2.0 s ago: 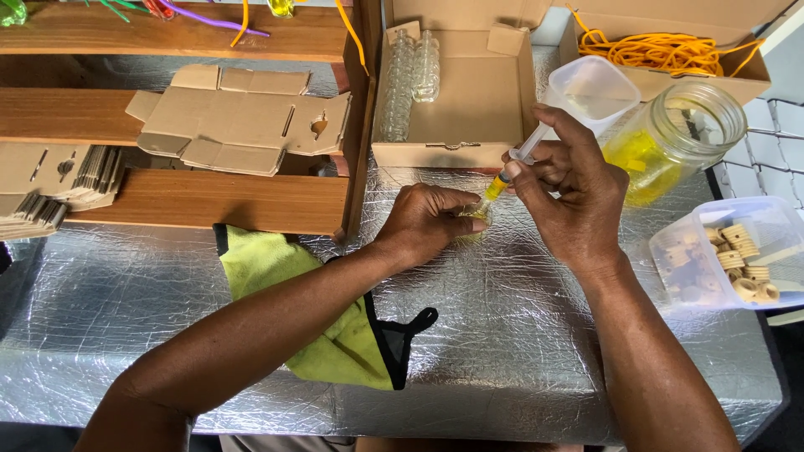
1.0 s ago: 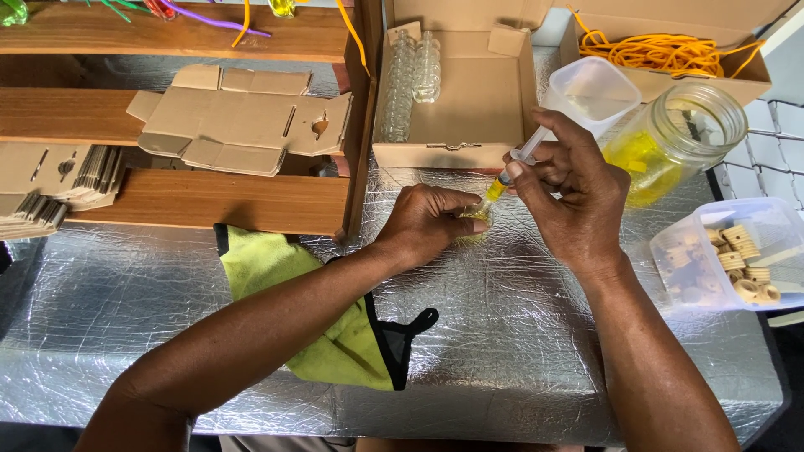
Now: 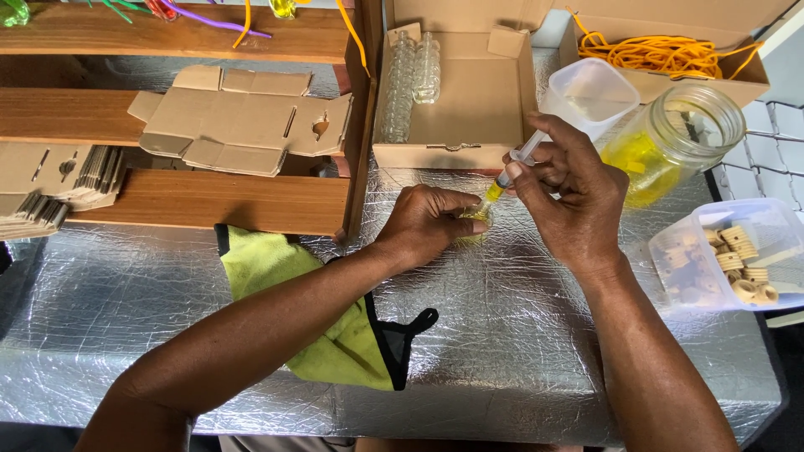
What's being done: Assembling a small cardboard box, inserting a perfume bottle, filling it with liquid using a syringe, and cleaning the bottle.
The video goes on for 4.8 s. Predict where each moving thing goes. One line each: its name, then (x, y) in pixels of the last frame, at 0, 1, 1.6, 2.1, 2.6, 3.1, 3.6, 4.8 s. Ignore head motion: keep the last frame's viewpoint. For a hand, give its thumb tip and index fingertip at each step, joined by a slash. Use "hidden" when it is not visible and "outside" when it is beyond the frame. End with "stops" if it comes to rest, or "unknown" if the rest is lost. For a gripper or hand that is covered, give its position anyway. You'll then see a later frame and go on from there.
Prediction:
right hand: (511, 162)/(532, 121) (512, 162)/(531, 124) (512, 164)/(529, 127) (511, 164)/(529, 130) (521, 166)/(530, 126) (519, 166)/(525, 129) (518, 165)/(524, 131) (520, 165)/(522, 136)

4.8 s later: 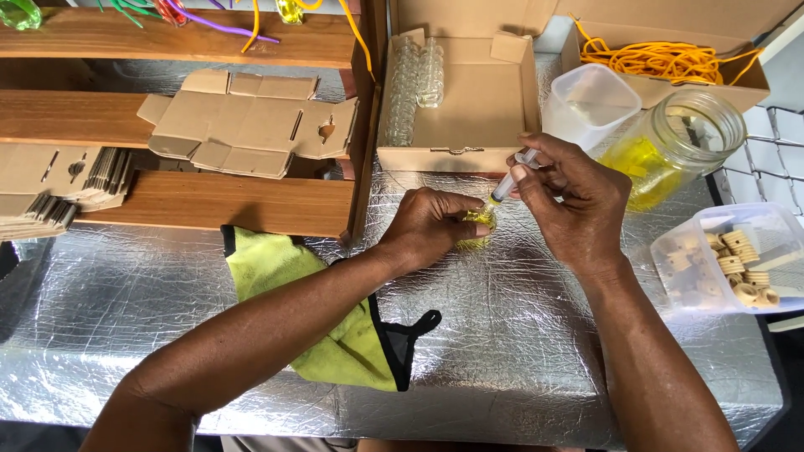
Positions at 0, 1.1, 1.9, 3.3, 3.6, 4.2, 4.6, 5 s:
clear plastic syringe: (511, 177) (507, 181) (516, 173) (556, 160) (555, 159) (569, 156) (573, 147) (707, 101)
green cloth with black trim: (327, 316) (327, 316) (327, 316) (327, 316) (316, 322) (299, 324) stops
left hand: (491, 231)/(489, 206) (489, 231)/(488, 208) (487, 227)/(485, 199) (387, 329)/(357, 316) (364, 365)/(370, 325) (379, 332)/(396, 286) (535, 168)/(554, 131) (683, 115)/(689, 109)
right hand: (522, 168)/(525, 139) (519, 170)/(522, 145) (529, 159)/(538, 133) (564, 153)/(584, 132) (560, 151)/(579, 128) (575, 150)/(591, 122) (587, 145)/(607, 123) (742, 89)/(762, 75)

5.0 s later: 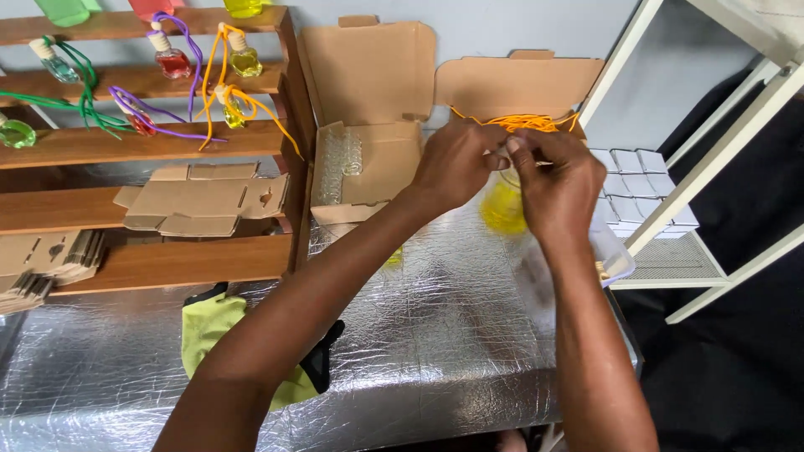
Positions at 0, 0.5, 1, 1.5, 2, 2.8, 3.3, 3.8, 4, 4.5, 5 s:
clear plastic syringe: (502, 151) (540, 155) (533, 174) (531, 178) (532, 180) (533, 183) (533, 184) (536, 181) (538, 179) (559, 162) (537, 174)
left hand: (497, 160)/(498, 157) (541, 163)/(542, 145) (539, 177)/(523, 161) (524, 181)/(520, 163) (537, 181)/(528, 168) (530, 180)/(531, 155) (523, 177)/(528, 160) (518, 177)/(530, 159) (523, 180)/(527, 164) (546, 140)/(537, 160) (536, 188)/(532, 176)
right hand: (515, 143)/(518, 134) (549, 140)/(548, 137) (539, 180)/(539, 169) (539, 172)/(534, 165) (536, 179)/(533, 168) (528, 181)/(538, 167) (542, 183)/(538, 169) (550, 180)/(544, 167) (558, 169)/(548, 163) (577, 140)/(578, 142) (551, 165)/(543, 152)

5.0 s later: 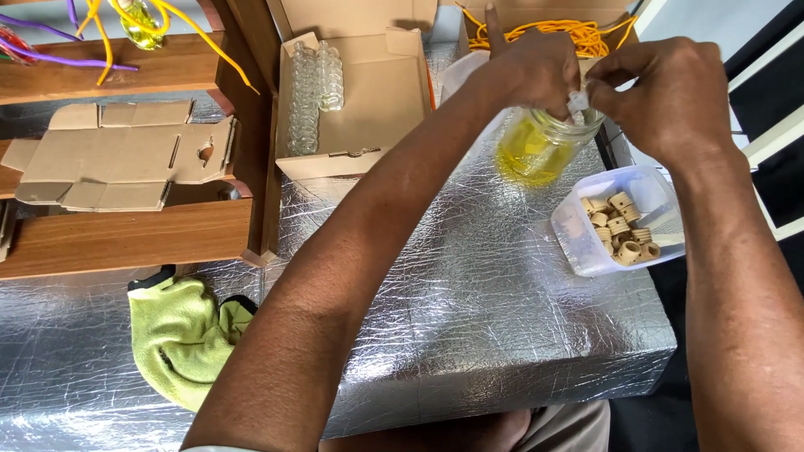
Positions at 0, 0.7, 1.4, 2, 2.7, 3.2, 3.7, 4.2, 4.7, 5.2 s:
clear plastic syringe: (577, 105) (578, 106) (580, 106) (612, 72) (617, 76) (648, 49) (414, 115) (417, 135) (413, 140) (407, 145)
small glass perfume bottle: hidden hidden hidden hidden (381, 212) (381, 212) (374, 195) (370, 195) (373, 200) (377, 197)
left hand: (572, 125)/(568, 106) (552, 111)/(567, 77) (556, 109)/(564, 80) (601, 87)/(593, 91) (536, 49)/(522, 42) (388, 245)/(378, 190) (382, 201)/(382, 182) stops
right hand: (599, 92)/(589, 73) (568, 108)/(575, 88) (606, 96)/(595, 83) (658, 42)/(654, 39) (630, 71)/(641, 37) (672, 42)/outside (422, 100)/(428, 66) (419, 128)/(438, 82) (422, 134)/(456, 78) (412, 138)/(446, 84)

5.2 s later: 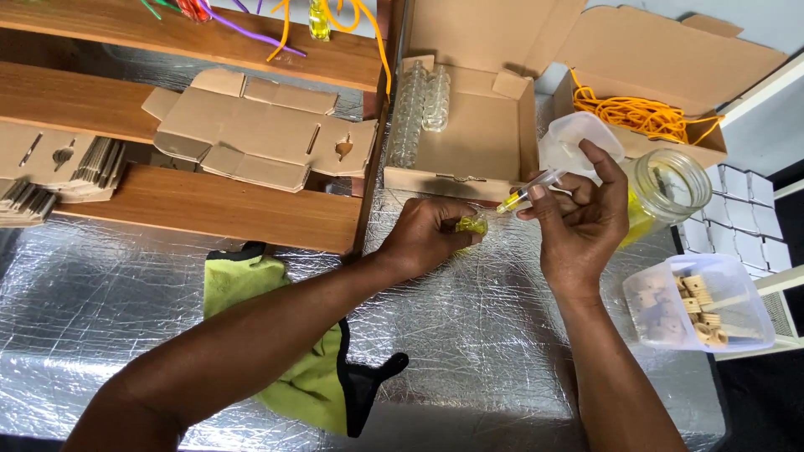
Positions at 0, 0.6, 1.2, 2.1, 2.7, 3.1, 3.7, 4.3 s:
clear plastic syringe: (530, 191) (514, 192) stops
right hand: (539, 187)/(590, 147) (523, 194)/(564, 156) (511, 192)/(553, 155) (505, 195)/(542, 158) stops

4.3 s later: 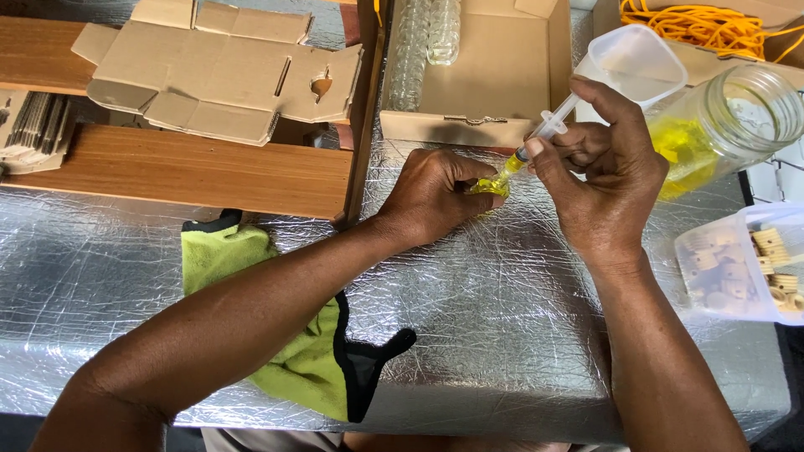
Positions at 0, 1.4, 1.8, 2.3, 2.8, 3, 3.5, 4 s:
right hand: (533, 138)/(575, 86) (533, 136)/(572, 91) (533, 138)/(570, 93) (532, 137)/(568, 93) (531, 139)/(566, 96) (531, 138)/(563, 96) (530, 138)/(562, 99) (530, 139)/(562, 109)

